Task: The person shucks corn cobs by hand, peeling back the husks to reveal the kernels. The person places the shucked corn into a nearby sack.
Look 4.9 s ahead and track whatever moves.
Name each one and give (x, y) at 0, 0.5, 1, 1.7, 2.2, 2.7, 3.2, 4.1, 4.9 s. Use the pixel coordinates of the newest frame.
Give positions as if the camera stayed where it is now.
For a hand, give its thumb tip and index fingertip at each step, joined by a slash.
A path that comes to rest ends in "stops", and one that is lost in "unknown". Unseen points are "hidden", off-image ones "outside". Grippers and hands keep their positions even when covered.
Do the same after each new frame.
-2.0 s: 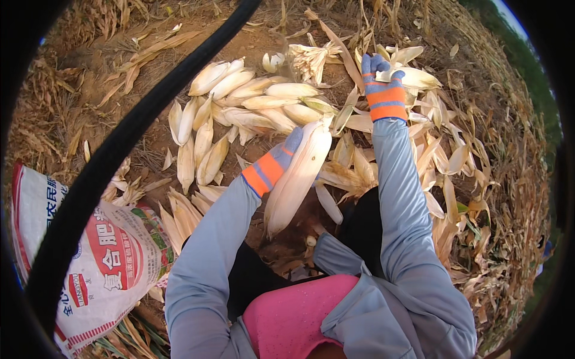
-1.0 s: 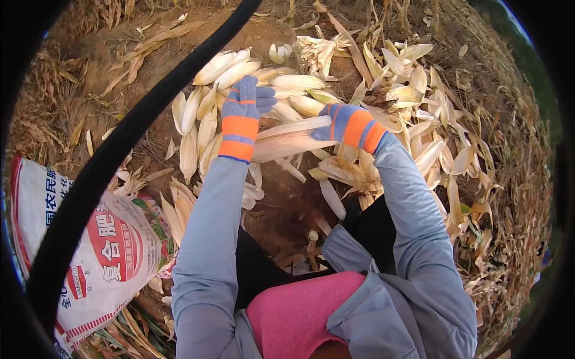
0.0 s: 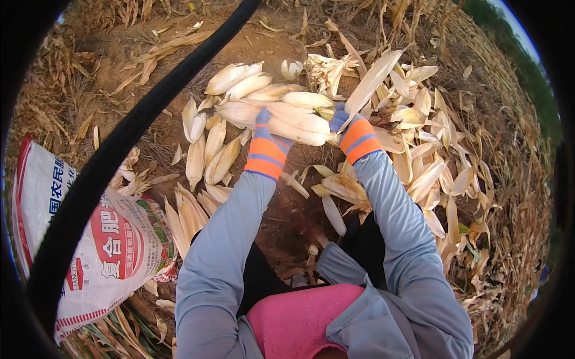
ear of corn in pale husk: (277, 119) (259, 123) (261, 118) (269, 125) (262, 124) (270, 120) (263, 122) (233, 126) (257, 124)
long tan corn husk leaf: (370, 85) (390, 69) hidden hidden hidden hidden hidden hidden hidden
left hand: (263, 109)/(276, 106) (242, 102)/(258, 102) (265, 111)/(254, 111) (276, 114)/(253, 112) (272, 113)/(249, 111) (285, 115)/(255, 110) (273, 110)/(250, 106) (221, 105)/(219, 105) (256, 107)/(247, 105)
right hand: (347, 108)/(339, 106) (398, 93)/(373, 86) (288, 151)/(299, 128) (302, 135)/(304, 137) (289, 145)/(296, 144) (296, 139)/(303, 136) (295, 147)/(300, 147) (336, 131)/(344, 116) (288, 141)/(289, 142)

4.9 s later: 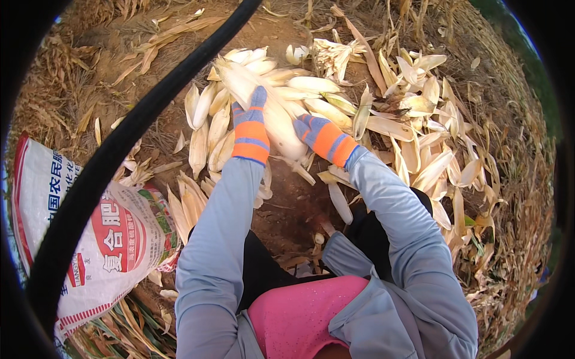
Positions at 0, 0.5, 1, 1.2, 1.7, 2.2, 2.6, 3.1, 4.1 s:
ear of corn in pale husk: (262, 108) (265, 110) (271, 95) (271, 91) (294, 98) (274, 92) (262, 94) (252, 106) (254, 112)
broad cream corn husk leaf: hidden hidden hidden hidden hidden hidden hidden (341, 64) (314, 54)
left hand: (261, 90)/(251, 88) (242, 90)/(253, 88) (252, 86)/(264, 82) (267, 89)/(267, 85) (282, 96)/(278, 90) (288, 101)/(280, 97) (276, 93)/(278, 83) (249, 96)/(243, 94) (232, 98)/(245, 101)
right hand: (295, 126)/(296, 126) (297, 127)/(293, 127) (300, 111)/(300, 103) (310, 105)/(310, 98) (310, 109)/(303, 97) (305, 111)/(313, 89) (293, 117)/(299, 89) (345, 79)/(342, 78) (300, 101)/(306, 90)

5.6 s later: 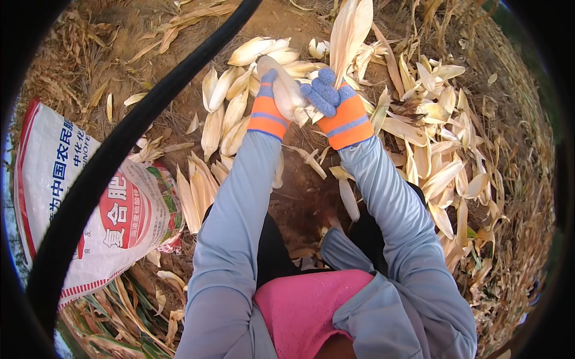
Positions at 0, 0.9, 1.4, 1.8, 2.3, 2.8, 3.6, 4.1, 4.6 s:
ear of corn in pale husk: (282, 90) (290, 89) (286, 86) (277, 89) (267, 94) (270, 94) (283, 97) (256, 99) (254, 109)
broad cream corn husk leaf: (350, 36) (328, 68) (313, 56) (332, 71) (320, 70) (321, 69) (331, 107) (359, 92) (399, 85)
left hand: (270, 71)/(286, 70) (276, 69)/(299, 68) (272, 71)/(286, 71) (254, 71)/(281, 69) (248, 74)/(276, 70) (252, 78)/(277, 75) (276, 80)/(294, 82) (243, 80)/(253, 75) (250, 86)/(262, 91)
right hand: (331, 70)/(326, 76) (337, 95)/(326, 92) (319, 102)/(341, 70) (341, 91)/(357, 89) (348, 86)/(350, 85) (349, 84)/(351, 82) (351, 86)/(355, 83) (385, 76)/(392, 76) (426, 79)/(432, 79)

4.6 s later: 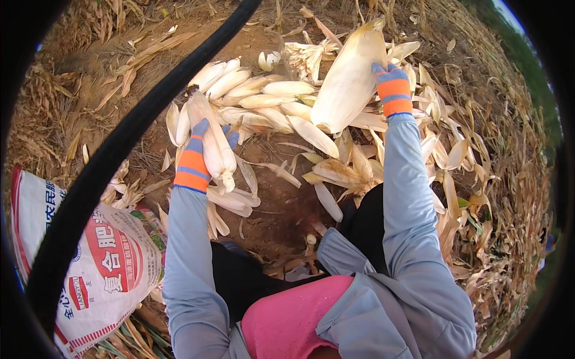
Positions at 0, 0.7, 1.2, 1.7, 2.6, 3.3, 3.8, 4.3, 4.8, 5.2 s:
ear of corn in pale husk: (211, 139) (235, 129) (227, 129) (228, 132) (223, 129) (223, 136) (204, 141) (205, 142) (190, 147) (245, 149)
broad cream corn husk leaf: (349, 79) (290, 107) (272, 93) (285, 87) (274, 101) (273, 131) (271, 130) (263, 127) (247, 98) (292, 87)
left hand: (202, 119)/(216, 119) (219, 113)/(245, 110) (206, 117)/(228, 105) (208, 119)/(232, 111) (220, 119)/(214, 114) (224, 128)/(214, 118) (203, 128)/(194, 125) (196, 128)/(199, 124) (173, 134)/(187, 123) (234, 132)/(249, 131)
right hand: (374, 66)/(382, 64) (313, 87)/(312, 85) (290, 112)/(298, 99) (289, 116)/(293, 113) (303, 82)/(313, 57) (297, 128)/(294, 105) (334, 113)/(336, 109) (301, 123)/(300, 100) (307, 126)/(312, 119) (276, 107)/(280, 104)

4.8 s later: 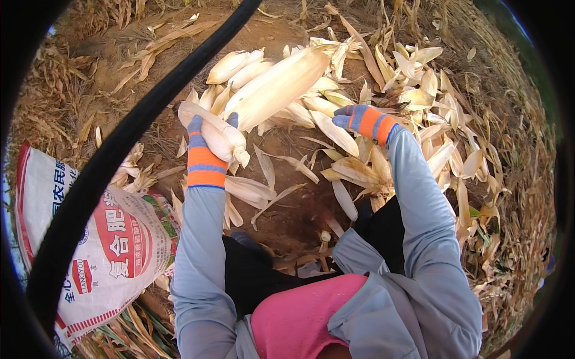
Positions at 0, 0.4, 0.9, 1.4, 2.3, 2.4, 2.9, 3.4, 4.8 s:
ear of corn in pale husk: (214, 132) (271, 138) (278, 146) (281, 153) (282, 160) stops
broad cream corn husk leaf: (277, 88) (323, 80) (297, 82) (285, 88) (286, 94) (284, 94) (287, 95) (280, 91) (375, 53)
left hand: (198, 117)/(212, 107) (262, 120)/(276, 121) (288, 130)/(272, 108) (289, 131)/(284, 126) (288, 133)/(286, 128) (289, 134)/(286, 129) (289, 135)/(287, 130) (289, 134)/(288, 130) (295, 151)/(291, 151)
right hand: (335, 122)/(339, 115) (305, 100)/(308, 97) (317, 99)/(327, 86) (315, 100)/(322, 92) (297, 123)/(299, 114) (296, 125)/(300, 116) (297, 127)/(303, 118) (293, 132)/(303, 123) (372, 75)/(365, 68)

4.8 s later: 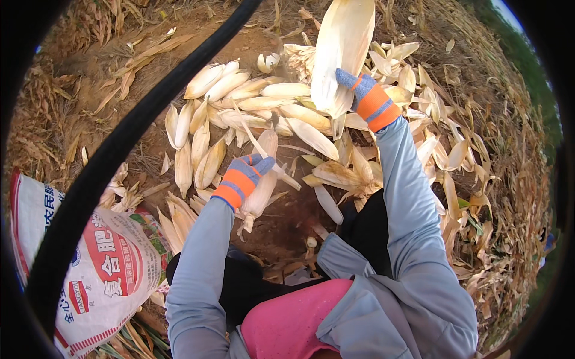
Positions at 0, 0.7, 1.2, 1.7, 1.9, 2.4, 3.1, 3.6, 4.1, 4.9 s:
ear of corn in pale husk: (261, 175) (268, 176) (268, 173) (270, 166) (268, 163) (256, 165) (230, 164) (223, 127) (231, 127) (277, 137)
broad cream corn husk leaf: (341, 56) (289, 96) (271, 90) (269, 89) (274, 85) (265, 158) (286, 112) (221, 205) (211, 208) (211, 208)
left hand: (268, 162)/(266, 163) (265, 140)/(263, 149) (261, 140)/(259, 147) (255, 132)/(256, 141) (253, 133)/(257, 140) (248, 139)/(253, 136) (221, 154)/(207, 147) (232, 132)/(205, 120) (241, 129)/(215, 118) (271, 132)/(257, 125)
right hand: (339, 79)/(332, 72) (303, 97)/(304, 93) (281, 113)/(281, 108) (276, 123)/(288, 121) (285, 112)/(294, 114) (301, 122)/(294, 112) (300, 130)/(312, 130) (246, 208)/(252, 197) (235, 213)/(237, 203) (284, 133)/(291, 134)

